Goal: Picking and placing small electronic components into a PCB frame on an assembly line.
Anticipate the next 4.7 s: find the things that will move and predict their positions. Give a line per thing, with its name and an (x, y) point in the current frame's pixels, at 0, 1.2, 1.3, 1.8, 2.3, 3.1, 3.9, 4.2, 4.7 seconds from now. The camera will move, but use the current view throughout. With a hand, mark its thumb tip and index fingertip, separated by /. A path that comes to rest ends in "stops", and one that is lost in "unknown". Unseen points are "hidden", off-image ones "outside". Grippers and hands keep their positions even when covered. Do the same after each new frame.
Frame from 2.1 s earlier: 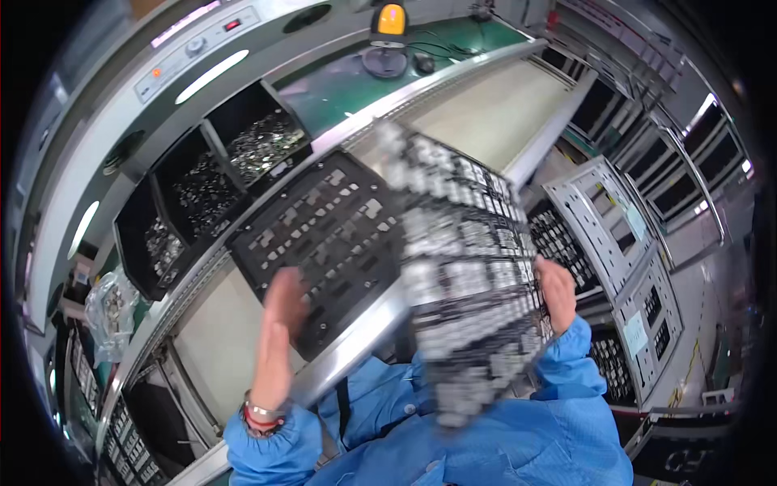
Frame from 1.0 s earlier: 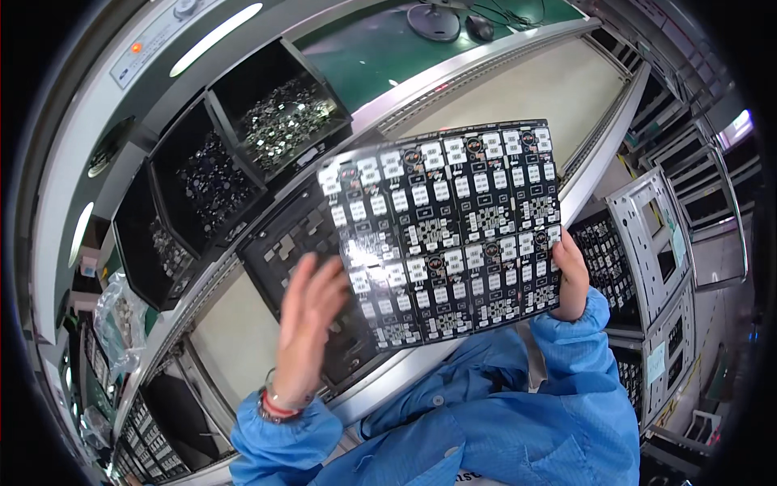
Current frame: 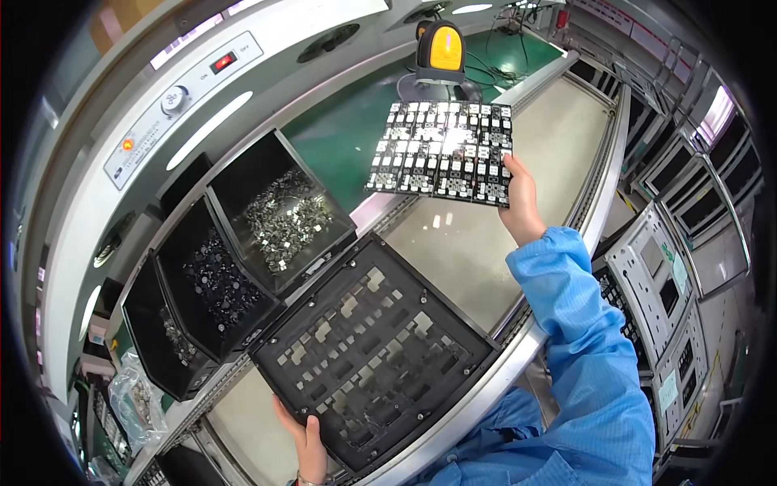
black and white circuit board panel: (443, 151) (495, 239) (457, 298) (397, 331) (380, 344) (386, 339) (378, 345) stops
black PCB carrier frame: (368, 350) (378, 345) (392, 339) (385, 345) stops
left hand: (312, 415)/(275, 393) (344, 400)/(296, 370) (352, 396)/(301, 365) (369, 436)/(346, 402) (404, 454)/(392, 426) (401, 440)/(387, 422) (296, 347)/(286, 330) (298, 335)/(284, 319) (305, 330)/(305, 325)
right hand: (506, 156)/(493, 147) (581, 230)/(559, 215) (539, 249)/(518, 227) (462, 282)/(448, 252) (478, 380)/(445, 356) (464, 383)/(450, 361) (507, 330)/(498, 316) (432, 299)/(418, 295) (346, 264)/(345, 255)

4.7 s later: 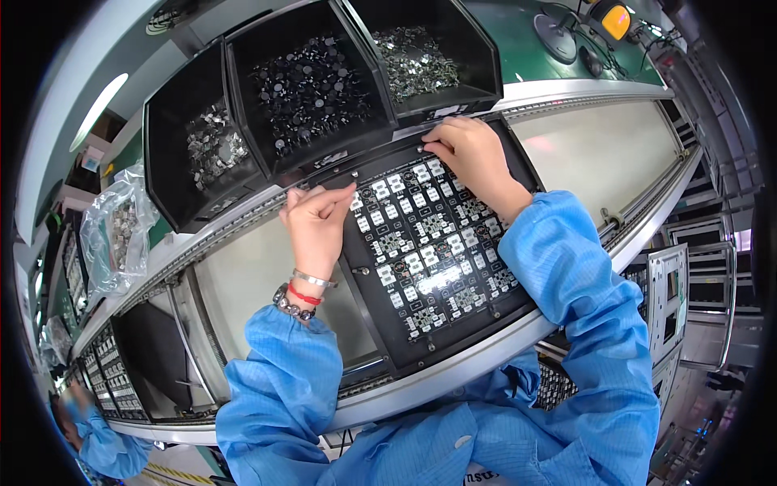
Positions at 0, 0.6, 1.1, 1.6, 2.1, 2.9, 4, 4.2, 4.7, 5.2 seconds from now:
black and white circuit board panel: (435, 243) (435, 243) (449, 237) stops
black PCB carrier frame: (431, 247) (431, 247) (443, 240) stops
left hand: (350, 199)/(352, 193) (319, 211)/(320, 183) (374, 330)/(340, 262) (374, 290)/(367, 230) (349, 123)/(345, 118) (339, 165)/(349, 146) (348, 194)/(353, 166) (347, 194)/(353, 167) (367, 189)/(378, 165) (369, 192)/(385, 174)
right hand: (427, 146)/(430, 137) (492, 135)/(490, 121) (475, 137)/(472, 132) (397, 102)/(390, 84) (410, 81)/(402, 77) (395, 186)/(383, 181) (385, 189)/(374, 183) (385, 190)/(375, 181) (408, 129)/(409, 105) (405, 70)/(402, 60)

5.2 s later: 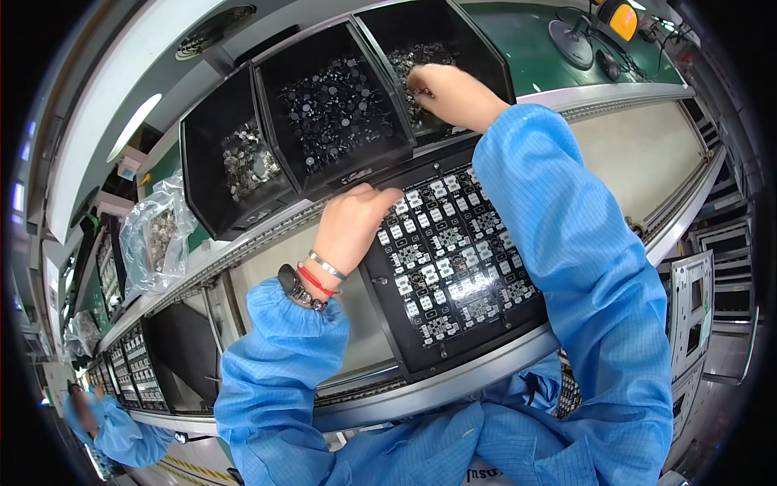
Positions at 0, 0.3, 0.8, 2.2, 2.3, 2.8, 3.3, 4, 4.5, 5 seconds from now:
left hand: (382, 212)/(397, 195) (354, 249)/(359, 209) (356, 227)/(357, 190) (415, 279)/(429, 263) (410, 272)/(427, 254) (407, 281)/(425, 260) (402, 280)/(407, 269) (399, 292)/(409, 282) (386, 296)/(405, 281) (353, 137)/(355, 127)
right hand: (416, 94)/(413, 84) (429, 105)/(423, 99) (433, 133)/(433, 130) (413, 112)/(411, 111) (411, 106)/(408, 104) (415, 90)/(409, 90) (414, 88)/(409, 87) (428, 95)/(424, 92) (422, 194)/(414, 191) (417, 198)/(403, 191)

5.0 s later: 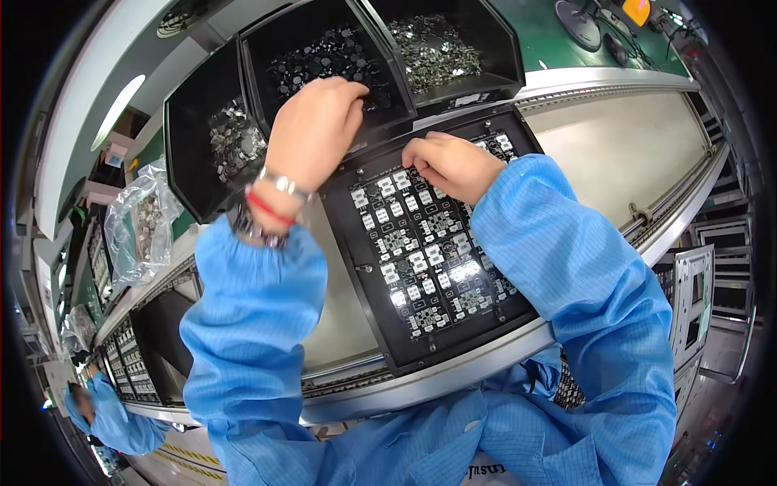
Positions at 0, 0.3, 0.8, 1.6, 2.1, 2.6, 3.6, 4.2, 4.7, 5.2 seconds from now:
left hand: (358, 103)/(361, 92) (375, 112)/(382, 99) (321, 108)/(314, 101) (390, 226)/(404, 219) (380, 201)/(384, 188) (377, 199)/(381, 190) (338, 250)/(324, 198) (366, 234)/(360, 174) (362, 126)/(361, 118) (357, 116)/(352, 112)
right hand: (426, 172)/(411, 163) (424, 175)/(408, 168) (348, 137)/(351, 129) (433, 75)/(425, 72) (452, 70)/(447, 65) (462, 68)/(457, 63) (514, 99)/(505, 92) (489, 252)/(483, 246) (471, 256)/(468, 250) (467, 215)/(466, 201)

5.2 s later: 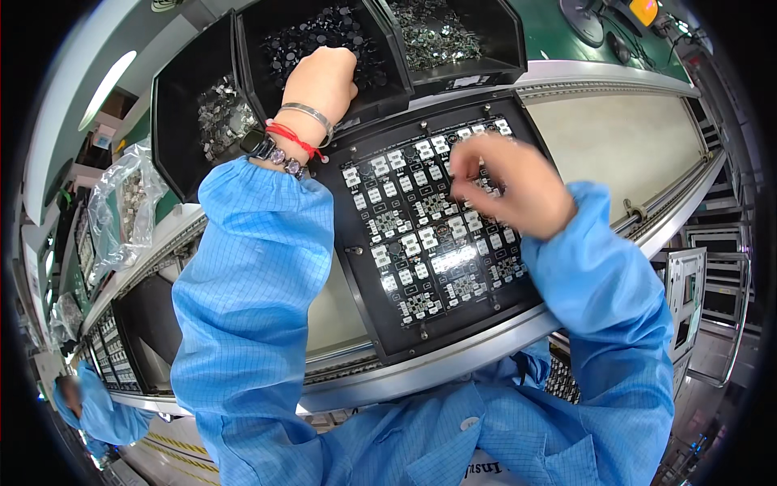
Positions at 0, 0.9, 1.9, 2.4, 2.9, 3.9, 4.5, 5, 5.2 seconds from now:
left hand: (345, 82)/(340, 78) (420, 239)/(432, 225) (417, 233)/(442, 209) (357, 90)/(363, 79) (356, 73)/(365, 63) (400, 155)/(406, 145) (393, 160)/(402, 156) (361, 83)/(364, 76) (356, 90)/(359, 88)
right hand: (459, 185)/(458, 168) (445, 43)/(442, 39) (445, 125)/(442, 120) (432, 155)/(428, 145) (433, 58)/(425, 47) (467, 43)/(465, 38) (469, 44)/(462, 38) (459, 247)/(448, 241) (457, 244)/(450, 233)

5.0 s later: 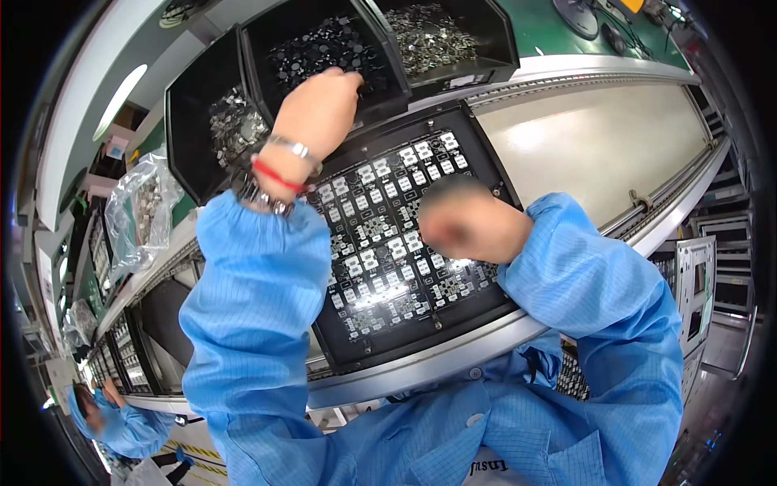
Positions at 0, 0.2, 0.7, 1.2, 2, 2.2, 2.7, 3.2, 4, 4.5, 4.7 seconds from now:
small round black component: hidden hidden (371, 97) (419, 234) hidden hidden hidden hidden hidden hidden hidden
left hand: (348, 97)/(352, 90) (346, 103)/(350, 100) (364, 101)/(382, 73) (410, 245)/(424, 223) (405, 251)/(430, 234) (399, 251)/(427, 233) (371, 142)/(391, 114) (343, 97)/(348, 94) (374, 176)/(383, 165) (382, 169)/(388, 152) (385, 169)/(391, 155)
right hand: (445, 245)/(434, 239) (444, 242)/(435, 232) (441, 156)/(437, 142) (433, 57)/(425, 52) (450, 45)/(446, 39) (455, 50)/(449, 43) (427, 156)/(418, 152) (409, 162)/(402, 151) (424, 58)/(422, 51) (450, 46)/(444, 42) (452, 46)/(449, 42)

